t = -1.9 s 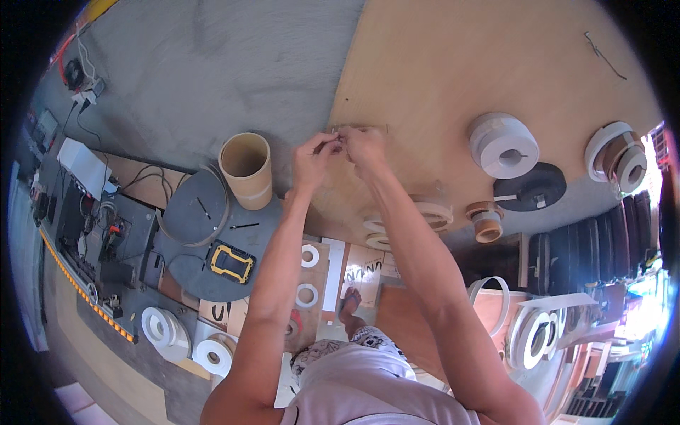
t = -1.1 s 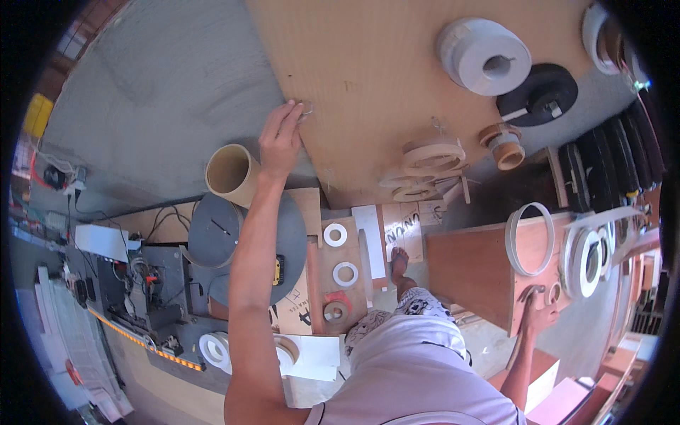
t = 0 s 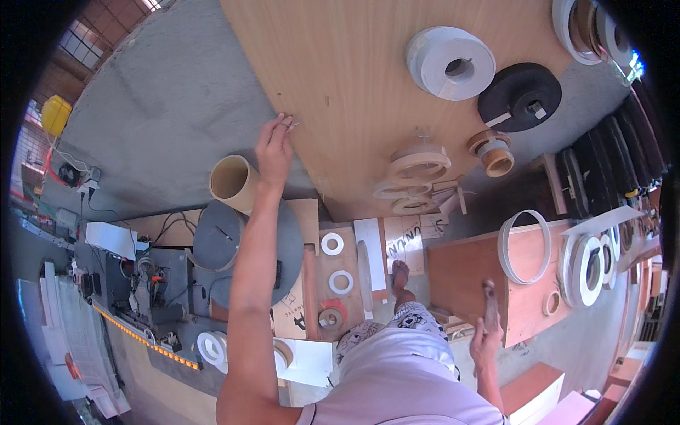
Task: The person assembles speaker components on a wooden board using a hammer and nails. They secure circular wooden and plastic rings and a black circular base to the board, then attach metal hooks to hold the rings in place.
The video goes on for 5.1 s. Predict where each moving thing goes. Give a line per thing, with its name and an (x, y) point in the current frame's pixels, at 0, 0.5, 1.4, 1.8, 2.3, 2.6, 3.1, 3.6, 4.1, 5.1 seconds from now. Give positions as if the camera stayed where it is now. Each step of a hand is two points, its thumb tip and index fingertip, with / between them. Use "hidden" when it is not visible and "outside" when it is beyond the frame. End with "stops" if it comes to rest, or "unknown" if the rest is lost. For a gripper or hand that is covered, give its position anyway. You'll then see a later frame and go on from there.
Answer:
claw hammer with wooden handle: (491, 310) (348, 215) (312, 162) (315, 163) (317, 167) (312, 162) (315, 163) (317, 168) (316, 169) (369, 244)
right hand: (481, 321)/(483, 317) (349, 226)/(350, 213) (311, 170)/(314, 158) (312, 174)/(318, 164) (312, 175)/(316, 163) (310, 172)/(315, 162) (310, 172)/(316, 162) (311, 174)/(315, 166) (314, 172)/(316, 165) (365, 254)/(367, 246)

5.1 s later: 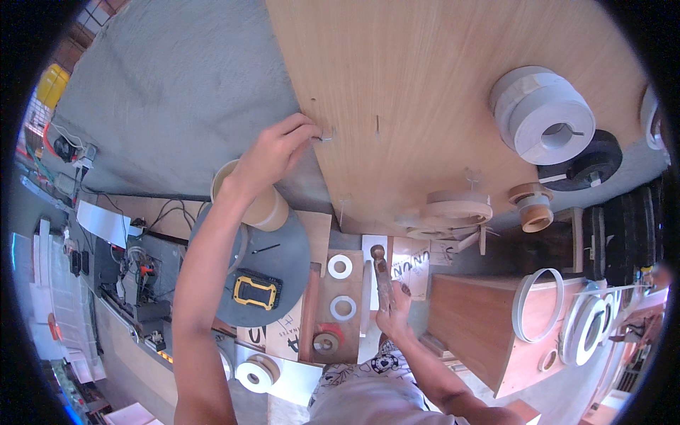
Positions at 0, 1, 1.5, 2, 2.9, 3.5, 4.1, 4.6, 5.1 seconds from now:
claw hammer with wooden handle: (385, 283) (427, 329) (428, 328) (425, 343) (434, 338) (432, 336) (435, 335) (400, 302) (363, 216)
small metal nail: (323, 138) (325, 141) (323, 134) (328, 157) (314, 136) (317, 132) (310, 131) (321, 131) (321, 136)
left hand: (305, 142)/(317, 131) (320, 144)/(319, 139) (322, 138)/(317, 132) (317, 156)/(318, 148) (312, 147)/(312, 140) (310, 141)/(313, 135) (301, 137)/(306, 132) (307, 134)/(313, 130) (305, 120)/(322, 132)
right hand: (379, 293)/(383, 285) (427, 339)/(427, 335) (428, 339)/(429, 337) (426, 351)/(425, 348) (434, 347)/(433, 345) (433, 346)/(432, 345) (434, 346)/(433, 344) (402, 310)/(404, 304) (347, 225)/(363, 210)

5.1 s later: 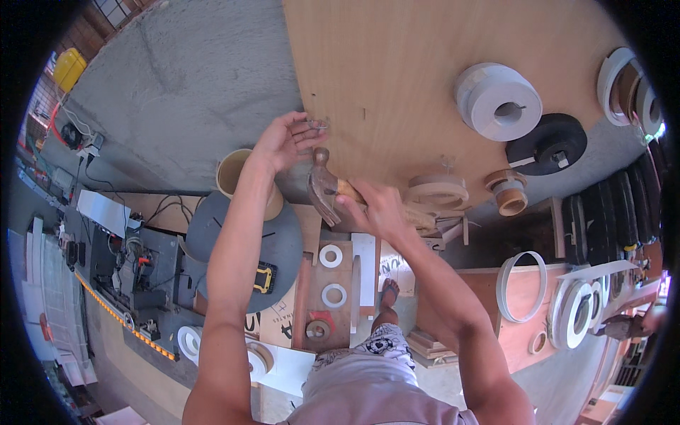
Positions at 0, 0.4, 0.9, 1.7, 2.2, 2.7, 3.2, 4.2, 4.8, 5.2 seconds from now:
claw hammer with wooden handle: (353, 192) (359, 177) (360, 174) (366, 168) (365, 167) (349, 212) (361, 227) (367, 163) (372, 171) (385, 206)
left hand: (304, 114)/(318, 124) (301, 107)/(322, 124) (296, 105)/(324, 125) (305, 106)/(325, 127) (305, 108)/(324, 128) (317, 121)/(326, 129) (320, 121)/(327, 126) (298, 314)/(299, 311) (298, 304)/(298, 301) (296, 190)/(280, 183)
right hand: (339, 199)/(353, 188) (334, 188)/(350, 177) (338, 188)/(355, 173) (340, 181)/(362, 170) (341, 181)/(363, 167) (340, 224)/(353, 211) (354, 236)/(363, 225) (354, 181)/(358, 162) (356, 179)/(365, 162) (369, 217)/(380, 203)

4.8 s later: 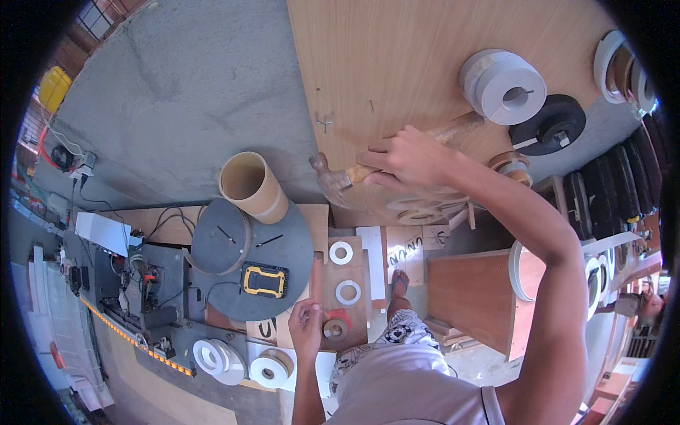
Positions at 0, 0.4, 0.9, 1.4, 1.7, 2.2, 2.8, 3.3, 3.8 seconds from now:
claw hammer with wooden handle: (382, 163) (398, 196) (429, 277) (410, 240) (382, 188) (383, 153) (382, 175) (383, 150) (386, 172)
left hand: (316, 305)/(315, 302) (305, 189)/(288, 183) (322, 127)/(319, 119) (310, 137)/(300, 122) (289, 252)/(279, 243) (312, 310)/(303, 303) (318, 310)/(311, 302) stops
right hand: (368, 172)/(375, 155) (384, 210)/(393, 195) (418, 280)/(422, 272) (394, 244)/(398, 230) (364, 200)/(368, 183) (364, 180)/(368, 160) (365, 193)/(362, 169) (366, 170)/(364, 149) (371, 186)/(368, 165)

